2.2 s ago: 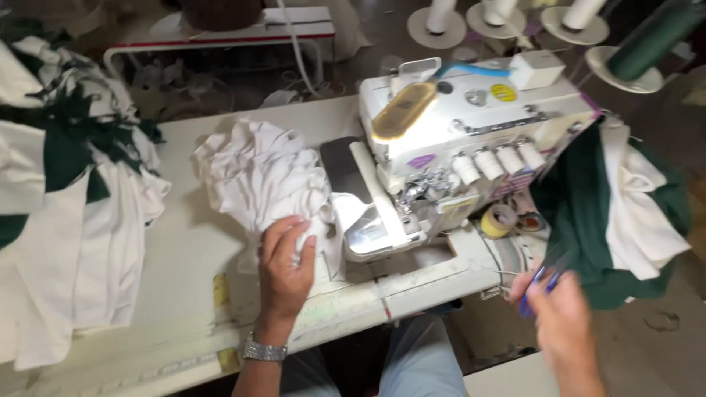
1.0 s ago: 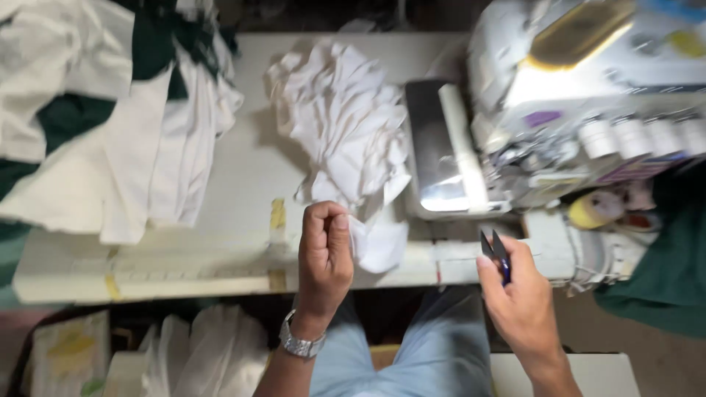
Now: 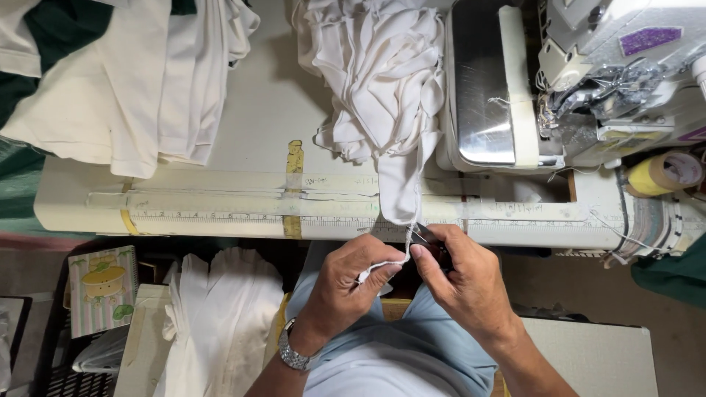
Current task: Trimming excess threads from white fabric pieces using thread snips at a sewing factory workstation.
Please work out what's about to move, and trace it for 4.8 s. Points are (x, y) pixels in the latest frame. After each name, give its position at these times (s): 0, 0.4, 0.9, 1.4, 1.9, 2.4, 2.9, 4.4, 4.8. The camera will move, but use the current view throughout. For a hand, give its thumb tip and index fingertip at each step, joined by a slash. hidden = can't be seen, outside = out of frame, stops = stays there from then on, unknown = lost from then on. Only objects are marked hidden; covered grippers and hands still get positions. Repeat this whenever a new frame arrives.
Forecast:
thread snips: (430, 241) (422, 250) (424, 253) (442, 224) (438, 233) (434, 220) (436, 227) (418, 239) (408, 256)
chain of white fabric pieces: (377, 83) (378, 89) (381, 89) (380, 86) (379, 81) (378, 84) (377, 91) (371, 96) (375, 99)
bunch of white fabric pieces: (377, 271) (371, 274) (373, 277) (396, 244) (406, 234) (383, 282) (376, 266) (363, 287) (388, 253)
left hand: (397, 267)/(403, 259) (392, 273)/(397, 266) (396, 274)/(401, 268) (398, 264)/(390, 254) (412, 231)/(426, 208) (377, 293)/(390, 251) (376, 269)/(370, 271) (367, 283)/(377, 272) (407, 257)/(409, 230)
right hand: (417, 251)/(425, 237) (412, 259)/(419, 245) (416, 265)/(421, 248) (435, 234)/(446, 227) (432, 239)/(424, 233) (424, 232)/(436, 223) (429, 237)/(441, 231) (417, 252)/(425, 240) (406, 265)/(408, 258)

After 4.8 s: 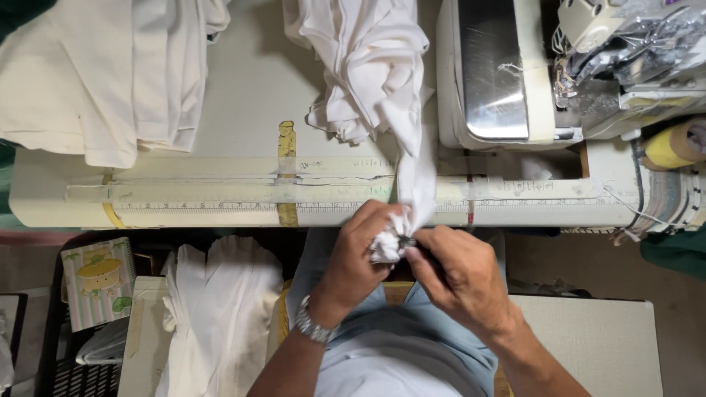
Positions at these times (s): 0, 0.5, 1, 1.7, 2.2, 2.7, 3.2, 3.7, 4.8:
thread snips: (410, 243) (445, 206) (420, 210) (396, 212) (390, 227) (413, 193) (390, 214) (376, 224) (377, 190)
chain of white fabric pieces: (370, 72) (363, 68) (360, 63) (348, 72) (346, 73) (349, 69) (344, 71) (339, 78) (345, 70)
bunch of white fabric pieces: (388, 240) (376, 263) (380, 249) (366, 256) (359, 265) (352, 252) (354, 283) (352, 295) (324, 290)
left hand: (409, 243)/(410, 215) (382, 285)/(389, 248) (393, 265)/(380, 208) (356, 293)/(373, 248) (347, 298)/(367, 245) (357, 252)/(349, 240) (351, 320)/(354, 278) (349, 317)/(356, 282) (305, 328)/(312, 271)
right hand: (409, 253)/(410, 244) (441, 212)/(446, 224) (412, 219)/(423, 210) (392, 222)/(406, 212) (384, 236)/(394, 226) (410, 203)/(421, 193) (387, 223)/(399, 214) (370, 232)/(382, 221) (382, 201)/(395, 209)

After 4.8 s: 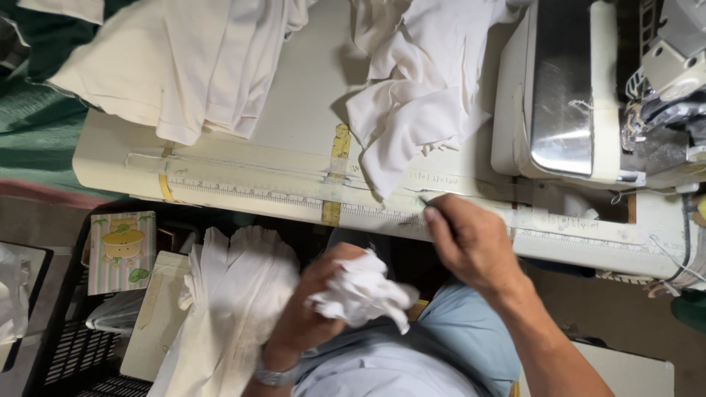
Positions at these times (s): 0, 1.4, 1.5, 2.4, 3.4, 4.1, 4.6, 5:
thread snips: (426, 203) (423, 226) (461, 205) (447, 201) (442, 222) (450, 219) (496, 215) (452, 202)
chain of white fabric pieces: (419, 83) (428, 65) (430, 60) (430, 68) (431, 72) (438, 80) (437, 87) (435, 85)
bunch of white fabric pieces: (364, 291) (269, 139) stops
bunch of white fabric pieces: hidden (404, 229) (395, 222) (405, 230) (412, 247) (418, 274) (413, 270) (397, 284)
left hand: (345, 325)/(354, 270) (395, 217)/(400, 201) (381, 221)/(386, 210) (405, 239)/(409, 227) (392, 261)/(413, 212) (398, 277)/(425, 256) (392, 282)/(422, 266) (372, 286)/(399, 268)
right hand: (430, 215)/(439, 224) (425, 235)/(418, 226) (456, 216)/(453, 207) (443, 212)/(453, 199) (439, 229)/(444, 219) (444, 225)/(452, 217) (486, 223)/(494, 213) (444, 214)/(452, 205)

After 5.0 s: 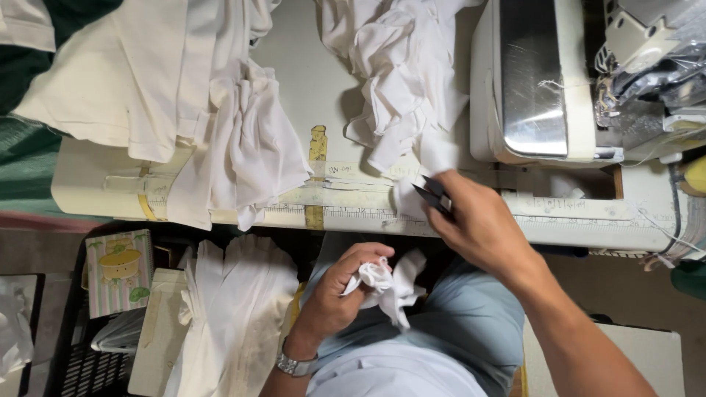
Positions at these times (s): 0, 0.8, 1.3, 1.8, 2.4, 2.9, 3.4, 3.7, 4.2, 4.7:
thread snips: (432, 195) (405, 240) (405, 232) (400, 261) (420, 272) (413, 242) (412, 214) (415, 187) (420, 140) (444, 258)
chain of white fabric pieces: (403, 79) (398, 85) (390, 99) (393, 117) (399, 107) (395, 101) (384, 92) (398, 56) (398, 56) (410, 67)
bunch of white fabric pieces: (386, 282) (383, 261) (391, 285) (391, 317) (392, 281) (383, 279) (393, 262) (380, 266) (246, 143) (246, 143)
left hand: (362, 286)/(385, 267) (378, 274)/(373, 218) (378, 289)/(399, 273) (360, 319)/(398, 312) (368, 284)/(397, 257) (364, 298)/(390, 270) (379, 273)/(401, 254) (353, 282)/(377, 254) (378, 170)/(368, 131) (358, 244)/(362, 241)
right hand: (426, 208)/(433, 198) (407, 254)/(410, 237) (406, 239)/(419, 235) (398, 271)/(405, 261) (432, 271)/(422, 265) (410, 251)/(413, 239) (419, 224)/(422, 214) (420, 198)/(422, 196) (413, 154)/(425, 146) (444, 269)/(447, 256)

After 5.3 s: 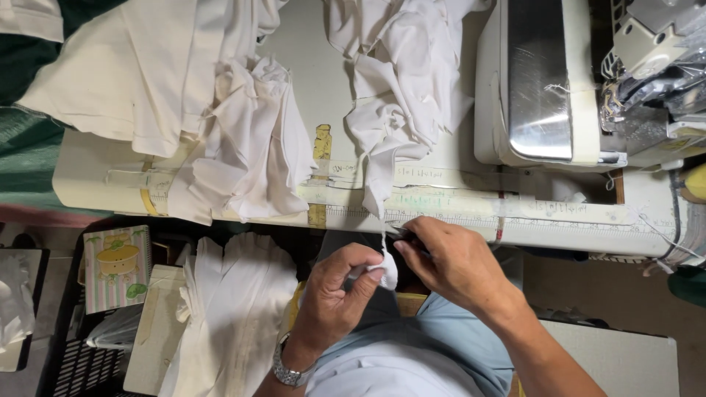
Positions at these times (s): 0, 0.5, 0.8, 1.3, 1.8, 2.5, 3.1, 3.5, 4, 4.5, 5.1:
thread snips: (402, 234) (468, 220) (407, 224) (434, 226) (414, 240) (398, 242) (417, 200) (441, 223) (431, 231) (419, 241) (444, 219)
chain of white fabric pieces: (399, 79) (401, 83) (393, 92) (395, 97) (379, 94) (391, 104) (399, 76) (399, 76) (407, 73) (408, 61) (413, 53)
bunch of white fabric pieces: (383, 271) (380, 236) (397, 264) (388, 247) (376, 275) (374, 285) (339, 276) (278, 140) (271, 143) stops
bunch of white fabric pieces: hidden hidden hidden hidden hidden hidden hidden hidden (405, 278) (401, 247) (417, 251)
left hand: (380, 272)/(380, 264) (378, 237)/(388, 225) (382, 275)/(394, 266) (368, 255)/(396, 239) (387, 275)/(388, 268) (378, 291)/(383, 279) (341, 269)/(345, 247) (303, 93)/(289, 52) (395, 251)/(404, 252) (391, 252)/(401, 198) (411, 264)/(423, 253)
right hand: (400, 247)/(413, 240) (466, 229)/(456, 239) (406, 234)/(424, 231) (437, 235)/(434, 237) (412, 259)/(410, 238) (397, 251)/(412, 253) (419, 210)/(431, 220) (428, 235)/(448, 239) (430, 291)/(423, 274) (417, 251)/(424, 248) (439, 227)/(446, 217)

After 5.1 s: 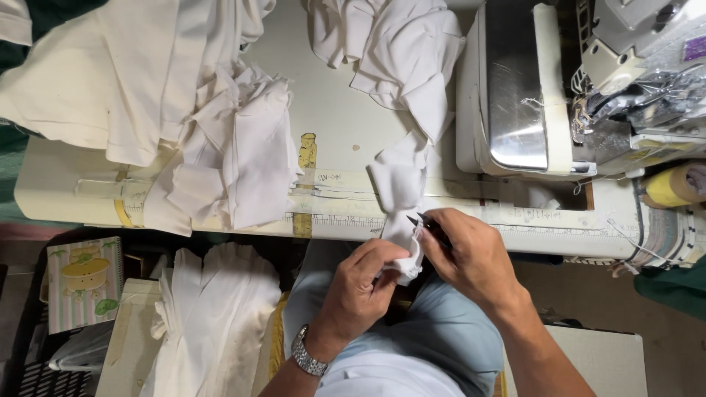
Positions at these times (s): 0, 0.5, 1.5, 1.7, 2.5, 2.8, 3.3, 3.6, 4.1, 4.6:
thread snips: (427, 224) (449, 214) (432, 203) (442, 221) (430, 192) (441, 258) (439, 304) (418, 233) (448, 218) (437, 222)
chain of white fabric pieces: (399, 64) (404, 62) (401, 59) (401, 62) (404, 74) (398, 71) (389, 86) (391, 84) (388, 57) (391, 36)
bunch of white fabric pieces: (403, 256) (407, 245) (411, 274) (405, 275) (387, 279) (347, 301) (385, 284) (393, 282) (396, 247) (409, 249)
left hand: (397, 270)/(408, 258) (388, 248)/(404, 235) (413, 298)/(415, 263) (405, 282)/(404, 255) (379, 279)/(384, 266) (343, 291)/(347, 280) (392, 276)/(393, 266) (377, 287)/(401, 267) (394, 241)/(397, 234) (406, 253)/(405, 192)
right hand: (422, 232)/(428, 222) (445, 225)/(457, 221) (434, 216)/(444, 211) (438, 229)/(442, 217) (411, 212)/(433, 184) (424, 261)/(421, 244) (416, 320)/(407, 296) (415, 245)/(421, 230) (448, 230)/(444, 223) (431, 228)/(431, 214)

